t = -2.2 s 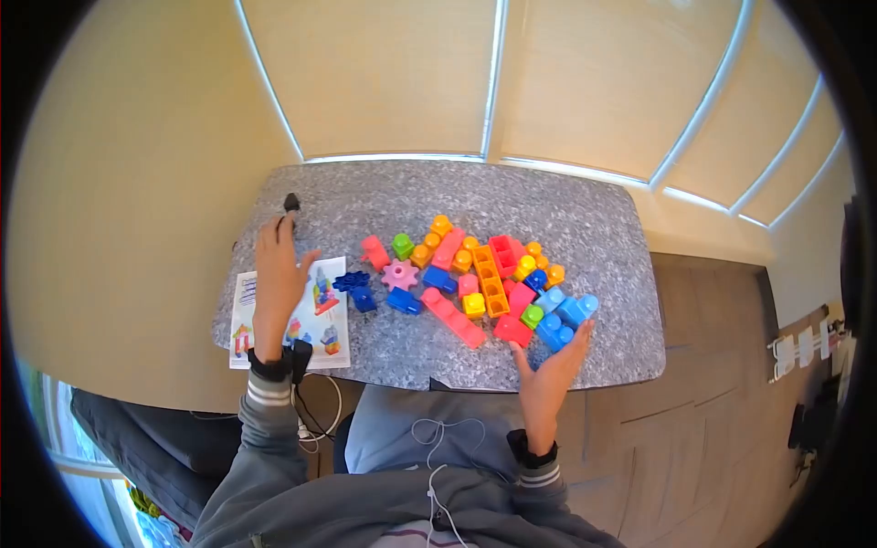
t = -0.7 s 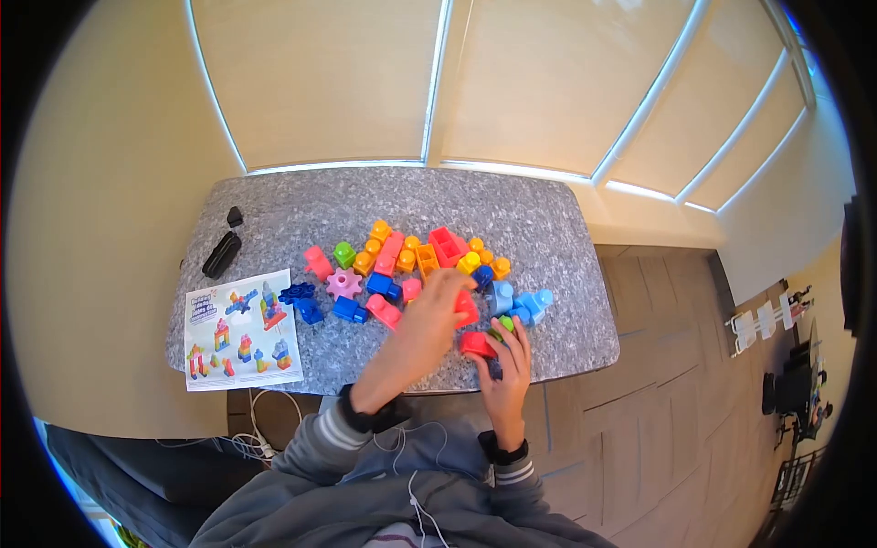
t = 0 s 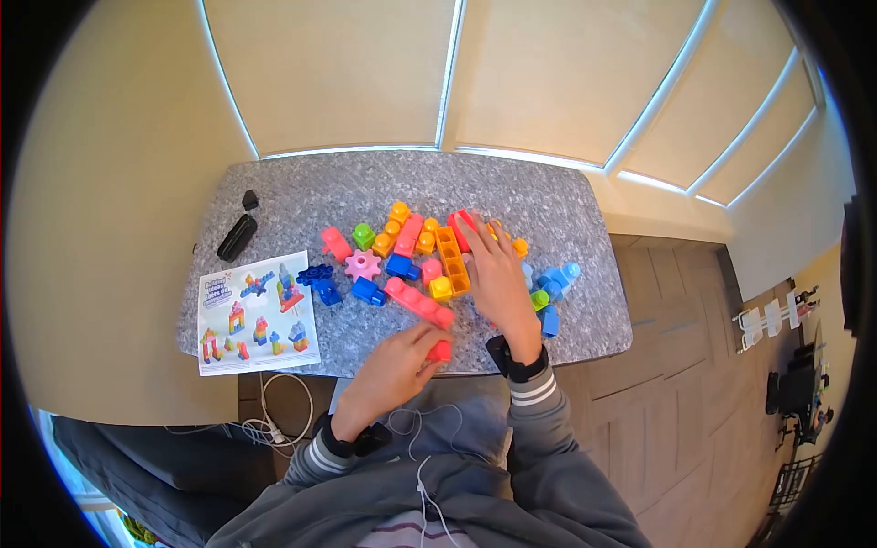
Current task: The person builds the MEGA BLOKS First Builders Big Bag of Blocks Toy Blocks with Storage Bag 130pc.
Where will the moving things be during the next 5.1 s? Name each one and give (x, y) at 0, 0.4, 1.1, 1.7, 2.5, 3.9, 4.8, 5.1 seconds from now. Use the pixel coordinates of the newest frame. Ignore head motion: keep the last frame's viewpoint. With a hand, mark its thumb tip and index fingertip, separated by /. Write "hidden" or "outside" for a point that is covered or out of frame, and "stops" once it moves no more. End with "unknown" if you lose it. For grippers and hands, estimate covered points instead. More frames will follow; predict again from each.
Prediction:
small red block: hidden hidden (506, 316) (506, 316) (503, 323) (491, 340) hidden hidden
red two-stud block: (462, 229) (467, 235) (478, 354) (465, 354) (468, 337) (460, 340) hidden hidden
long pink four-stud block: (419, 303) (419, 303) (419, 303) (419, 303) (419, 303) (420, 297) (467, 333) (465, 335)
left hand: (438, 362)/(447, 337) (436, 361)/(443, 334) (435, 360)/(442, 333) (430, 361)/(436, 329) (450, 360)/(444, 325) (447, 352)/(450, 317) stops
right hand: (463, 251)/(462, 218) (468, 249)/(477, 228) (487, 367)/(501, 327) (469, 367)/(475, 338) (508, 336)/(505, 305) (476, 356)/(479, 321) (480, 350)/(493, 314) (480, 350)/(485, 322)

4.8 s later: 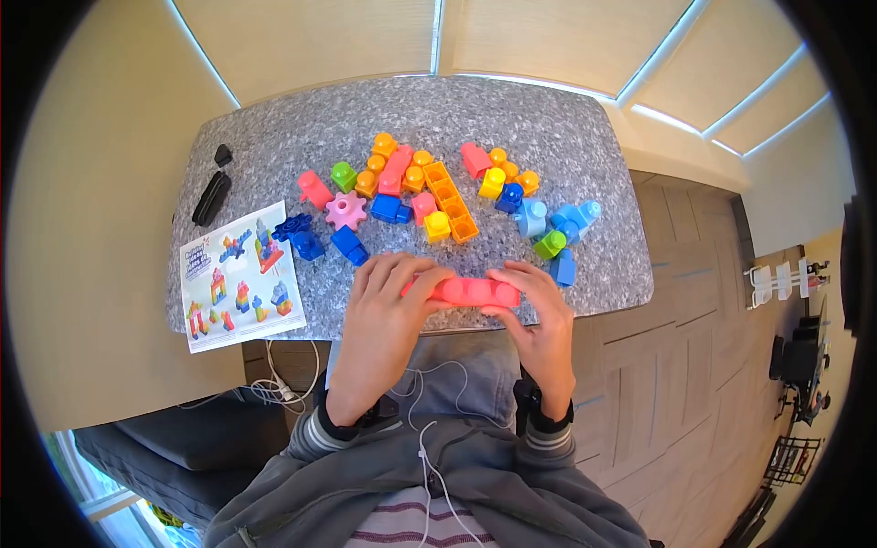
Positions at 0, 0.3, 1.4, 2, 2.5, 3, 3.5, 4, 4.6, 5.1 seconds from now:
long orange four-stud block: (451, 201) (451, 201) (487, 251) (464, 274) (461, 285) (473, 278) stops
small pink block: (391, 182) (391, 182) (391, 182) (391, 182) (391, 182) (391, 182) (394, 185) (439, 271) (425, 273) (425, 273)
small pink block: (401, 160) (401, 160) (401, 160) (401, 160) (401, 160) (401, 160) (401, 160) (401, 160) (404, 164) (400, 202)
left hand: (442, 303)/(445, 271) (444, 305)/(445, 275) (457, 262)/(462, 213) (420, 270)/(428, 240) (430, 330)/(431, 257) (382, 268)/(377, 229) (395, 194)/(402, 163) (434, 277)/(445, 261) (398, 160)/(411, 139) (402, 188)/(403, 168)
right hand: (484, 308)/(498, 265) (484, 306)/(490, 273) (508, 282)/(539, 240) (503, 284)/(507, 261) (479, 324)/(501, 263) (481, 316)/(504, 261) (485, 319)/(508, 260) (484, 319)/(506, 261) (479, 314)/(502, 261) (478, 314)/(502, 261)

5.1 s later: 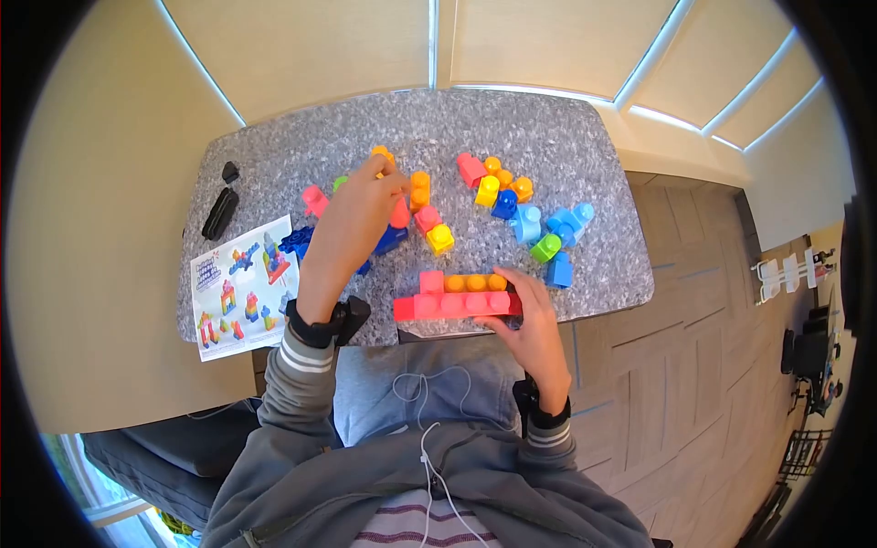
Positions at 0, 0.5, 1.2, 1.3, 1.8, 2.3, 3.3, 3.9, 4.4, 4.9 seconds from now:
small pink block: (399, 212) (406, 220) (458, 271) (455, 270) (446, 266) (445, 279) hidden hidden hidden hidden
small pink block: (428, 218) (428, 218) (428, 218) (428, 218) (428, 218) (428, 218) hidden (450, 276) stops
small pink block: (471, 170) (471, 170) (471, 170) (471, 170) (471, 170) (471, 170) (471, 170) (471, 170) (467, 171) (457, 255)
left hand: (400, 199)/(400, 180) (406, 233)/(401, 204) (449, 273)/(459, 249) (450, 275)/(457, 250) (440, 275)/(446, 250) (432, 253)/(437, 231) (464, 283)/(460, 270) (457, 311)/(447, 259) (443, 306)/(433, 259) (439, 306)/(419, 244)

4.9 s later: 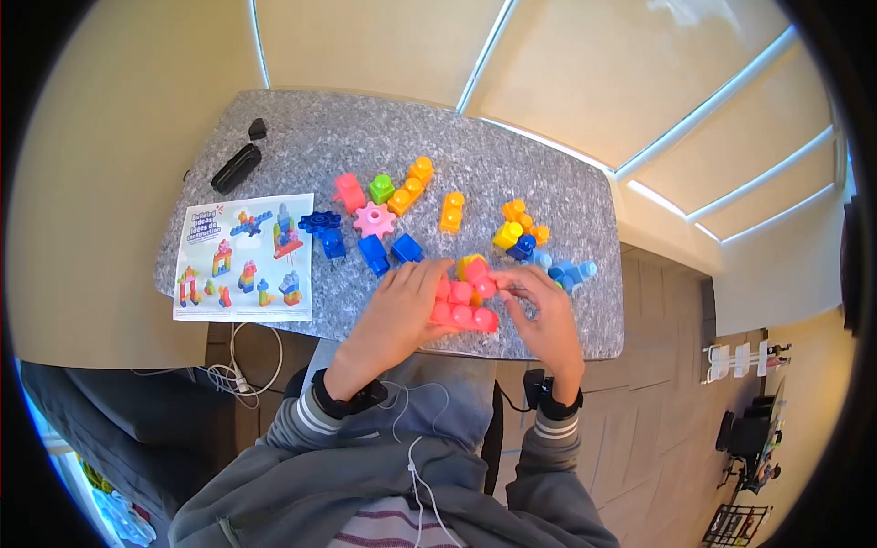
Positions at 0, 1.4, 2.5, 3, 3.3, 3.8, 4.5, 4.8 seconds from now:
small pink block: (481, 279) (477, 263) (490, 296) stops
orange two-stud block: (406, 196) (406, 196) (406, 196) (406, 196) (408, 196) (412, 196) (443, 279) (451, 298)
orange two-stud block: (451, 212) (451, 212) (451, 212) (451, 212) (451, 212) (451, 212) (482, 235) (485, 303)
left hand: (451, 322)/(450, 261) (456, 325)/(457, 271) (456, 331)/(435, 255) (455, 323)/(449, 273) (454, 245)/(456, 203) (399, 200)/(416, 175) (438, 298)/(455, 251) (451, 316)/(459, 275)
right hand: (503, 295)/(493, 273) (483, 278)/(479, 248) (490, 292)/(486, 285) (461, 336)/(485, 286) (461, 335)/(485, 283) (479, 235)/(493, 202) (475, 253)/(487, 213) (478, 326)/(489, 281)

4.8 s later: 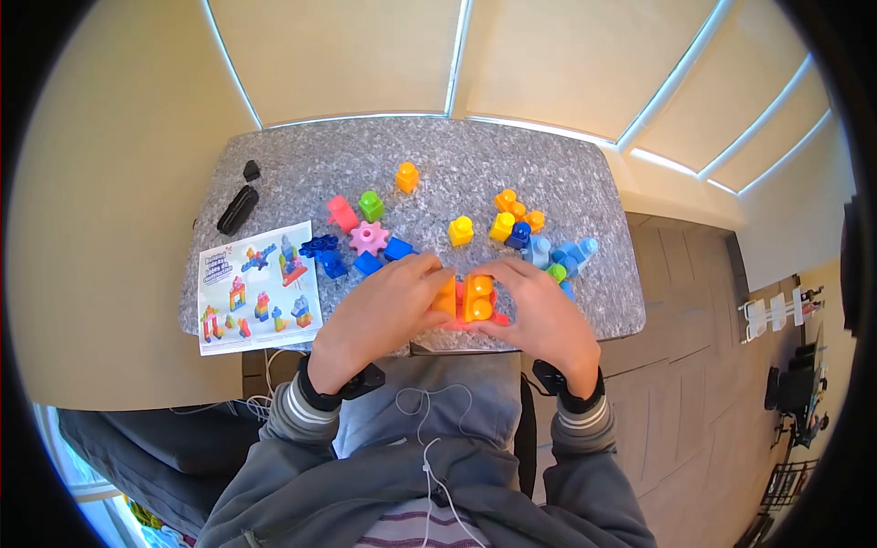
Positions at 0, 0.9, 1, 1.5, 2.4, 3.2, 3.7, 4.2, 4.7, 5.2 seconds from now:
small red block: (398, 311) (398, 311) (398, 311) (398, 311) (398, 311) (395, 325) hidden hidden hidden (400, 331)
small orange block: (407, 177) (407, 177) (408, 177) (409, 194) (392, 292) (404, 302) (405, 292) (416, 289) (418, 289) (420, 298)
small orange block: (533, 221) (533, 221) (533, 219) (525, 247) (534, 311) (514, 310) (525, 298) (496, 287) (487, 288) (489, 295)
left hand: (446, 315)/(449, 274) (433, 248)/(434, 208) (405, 196)/(409, 167) (406, 189)/(410, 178) (422, 330)/(406, 274) (427, 333)/(415, 290) (417, 316)/(408, 275) (412, 304)/(426, 272) (409, 302)/(423, 274) (421, 310)/(418, 281)
right hand: (475, 321)/(479, 275) (537, 218)/(542, 198) (536, 221)/(534, 205) (546, 252)/(534, 227) (514, 316)/(526, 301) (488, 331)/(507, 294) (506, 311)/(523, 287) (496, 300)/(498, 271) (489, 309)/(483, 275) (487, 309)/(486, 274)

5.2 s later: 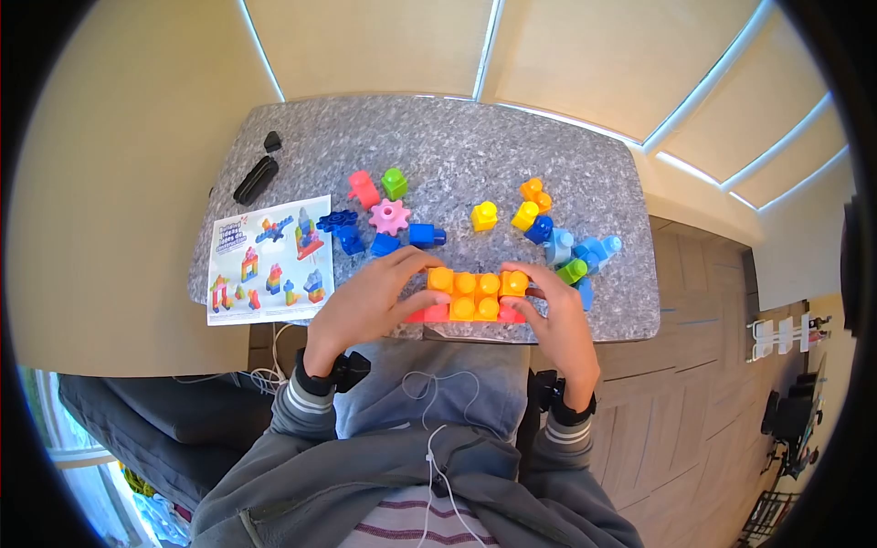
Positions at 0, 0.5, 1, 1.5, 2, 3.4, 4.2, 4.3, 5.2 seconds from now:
orange two-stud block: (536, 195) (536, 195) (536, 195) (536, 195) (536, 195) (536, 195) (537, 183) (538, 195) (480, 282)
small yellow block: (484, 215) (485, 216) (443, 232) (445, 276) (440, 286) stops
small yellow block: (525, 215) (526, 215) (544, 258) (520, 284) (516, 283) (516, 283) (516, 283) (516, 283) hidden
small green block: (395, 184) (395, 184) (395, 184) (395, 184) (400, 184) (445, 266) stops
small green block: (571, 271) (571, 271) (571, 271) (571, 274) (570, 276) (528, 276) stops
left hand: (439, 293)/(438, 264) (485, 218)/(485, 189) (431, 249)/(435, 210) (429, 293)/(442, 254) (393, 190)/(410, 162) (428, 325)/(424, 216) (403, 316)/(391, 254) (399, 313)/(387, 252) (400, 320)/(396, 259)
right hand: (506, 298)/(508, 262) (527, 212)/(532, 189) (557, 261)/(555, 236) (522, 292)/(521, 264) (563, 275)/(570, 245) (553, 201)/(559, 175) (553, 203)/(552, 168) (567, 215)/(560, 162) (510, 288)/(493, 272)

